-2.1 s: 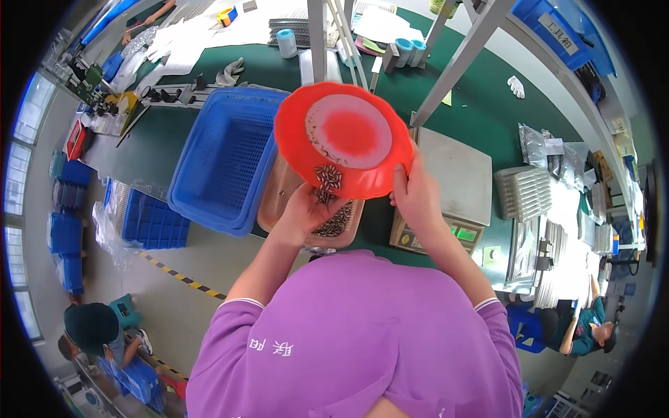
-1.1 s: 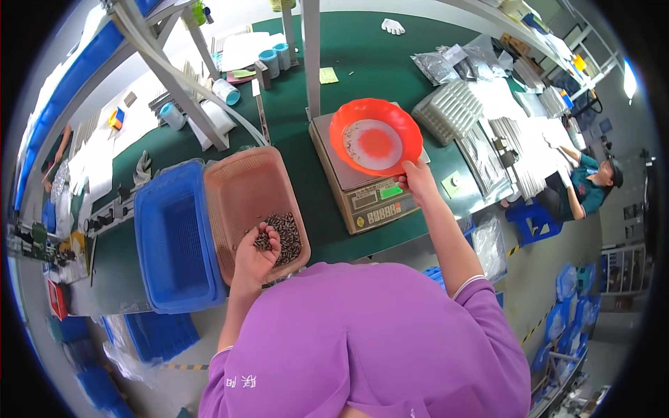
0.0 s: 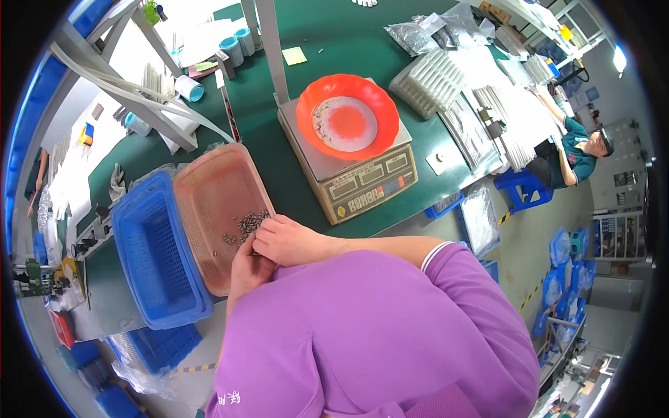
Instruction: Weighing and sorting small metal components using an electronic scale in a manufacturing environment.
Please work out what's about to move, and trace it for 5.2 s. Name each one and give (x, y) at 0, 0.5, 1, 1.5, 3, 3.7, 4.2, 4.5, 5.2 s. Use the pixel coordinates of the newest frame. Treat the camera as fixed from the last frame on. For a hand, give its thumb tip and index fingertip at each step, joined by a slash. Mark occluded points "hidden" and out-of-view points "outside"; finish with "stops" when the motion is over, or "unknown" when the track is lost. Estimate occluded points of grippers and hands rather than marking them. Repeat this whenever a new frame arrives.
handful of small metal parts: (255, 252) (266, 240) (267, 237) (248, 265) (250, 257) (242, 259) (247, 261) (237, 259) (250, 263)
left hand: (251, 235)/(264, 230) (265, 224)/(272, 221) (261, 226)/(272, 218) (241, 247)/(250, 233) (242, 237)/(250, 220) (235, 242)/(245, 231) (237, 240)/(244, 220) (230, 243)/(239, 232) (246, 240)/(252, 219)
right hand: (270, 250)/(267, 248) (291, 204)/(288, 197) (293, 180)/(278, 181) (254, 220)/(233, 240) (259, 204)/(234, 227) (321, 137)/(313, 126) (255, 214)/(234, 229) (314, 144)/(303, 136) (252, 210)/(228, 234)

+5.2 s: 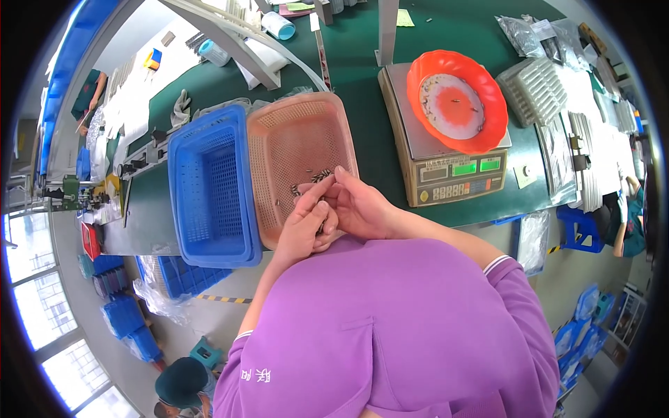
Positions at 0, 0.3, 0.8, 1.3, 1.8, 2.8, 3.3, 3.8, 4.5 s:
handful of small metal parts: (320, 227) (313, 221) (306, 217) (314, 222) (295, 216) (297, 216) (316, 219) (298, 215) (318, 221)
left hand: (322, 202)/(334, 180) (307, 194)/(328, 181) (306, 201)/(314, 193) (309, 195)/(328, 183) (293, 201)/(304, 193) (295, 198)/(307, 190) (316, 197)/(331, 186) (297, 200)/(312, 190) (319, 201)/(330, 179)
right hand: (337, 171)/(303, 190) (341, 167)/(306, 186) (445, 107)/(440, 91) (333, 171)/(302, 187) (417, 118)/(407, 107) (412, 124)/(401, 111) (339, 161)/(306, 179) (446, 108)/(437, 91) (339, 167)/(310, 176)

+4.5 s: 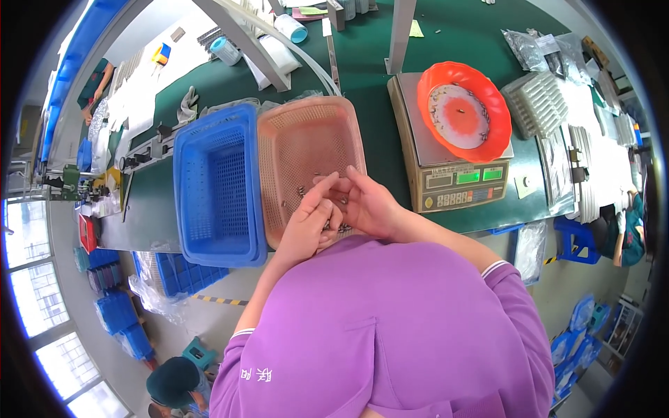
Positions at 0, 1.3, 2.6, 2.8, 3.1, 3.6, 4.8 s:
handful of small metal parts: (326, 224) (313, 216) (313, 207) (326, 213) (328, 222) (316, 213) (316, 208)
left hand: (328, 204)/(339, 182) (315, 200)/(328, 189) (311, 195)/(319, 187) (323, 192)/(339, 189) (327, 197)/(345, 189) (311, 198)/(326, 189) (311, 198)/(325, 185)
right hand: (349, 171)/(320, 178) (439, 125)/(435, 105) (416, 126)/(404, 118) (352, 165)/(324, 180) (348, 171)/(315, 187) (456, 112)/(452, 97) (424, 130)/(416, 118)

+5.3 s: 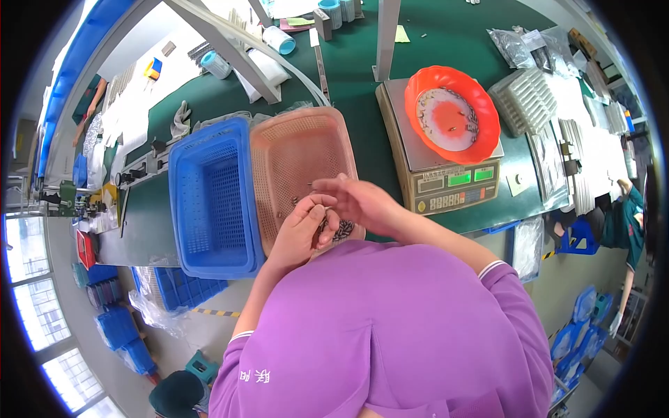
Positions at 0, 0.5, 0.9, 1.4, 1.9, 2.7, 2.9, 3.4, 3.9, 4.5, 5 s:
handful of small metal parts: (320, 228) (314, 224) (317, 224) (332, 234) (327, 234) (313, 218) (314, 217) (295, 211) (301, 205) (305, 203) (307, 199)
left hand: (320, 208)/(333, 202) (308, 199)/(329, 193) (315, 209)/(330, 201) (335, 214)/(339, 182) (326, 202)/(340, 185) (311, 220)/(315, 202) (309, 213)/(317, 198) (293, 200)/(298, 195) (300, 196)/(305, 190) (305, 195)/(310, 189) (306, 193)/(311, 185)
right hand: (343, 175)/(319, 185) (359, 174)/(340, 168) (416, 131)/(410, 119) (350, 180)/(317, 190) (335, 206)/(320, 202) (469, 107)/(458, 102) (460, 130)/(453, 119) (435, 235)/(432, 222) (446, 224)/(446, 203) (451, 224)/(451, 202) (455, 225)/(455, 205)

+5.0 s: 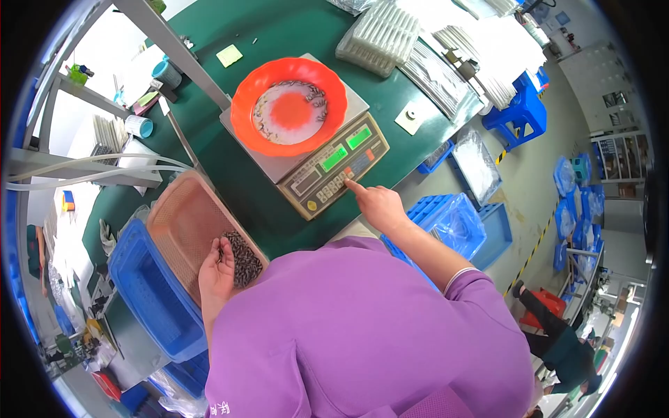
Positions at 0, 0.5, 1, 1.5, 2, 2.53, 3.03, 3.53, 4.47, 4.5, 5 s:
handful of small metal parts: (221, 254) (221, 256) (220, 259) (225, 262) (220, 258) (221, 260) (214, 266) stops
left hand: (216, 249)/(218, 240) (213, 246)/(218, 240) (215, 253)/(216, 245) (220, 255)/(219, 249) (211, 248)/(217, 246) (215, 251)/(216, 247) (204, 250)/(210, 252) (214, 252)/(215, 246) (208, 251)/(212, 246) stops
right hand: (363, 199)/(351, 181) (371, 193)/(360, 172) (373, 193)/(384, 199) (372, 178)/(383, 195) (372, 174)/(379, 191) stops

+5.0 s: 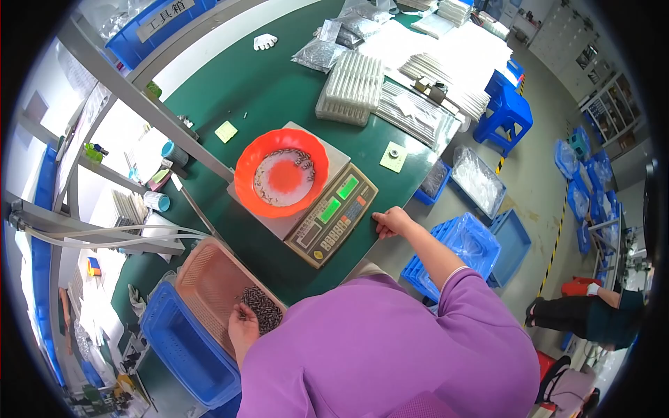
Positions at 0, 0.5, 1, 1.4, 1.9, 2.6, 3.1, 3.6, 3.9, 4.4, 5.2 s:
handful of small metal parts: (241, 316) (243, 313) (241, 318) (240, 315) (244, 313) (248, 314) (239, 313) (234, 309) (237, 309) (262, 212) hidden
left hand: (235, 309)/(236, 305) (237, 308)/(237, 300) (232, 306)/(235, 303) (234, 308)/(235, 304) (236, 306)/(239, 300) (241, 310)/(242, 302) (232, 312)/(234, 301) (222, 311)/(228, 295) (224, 309)/(231, 295) (239, 205)/(259, 194) (207, 340)/(211, 336)
right hand: (374, 214)/(380, 229) (374, 214)/(380, 230) (374, 214)/(380, 230) (375, 214)/(380, 230) (376, 213)/(382, 229) (378, 210)/(384, 226) (380, 209)/(387, 224) (381, 209)/(387, 224) (381, 208)/(387, 224) (379, 212)/(384, 227) (362, 252)/(368, 259)

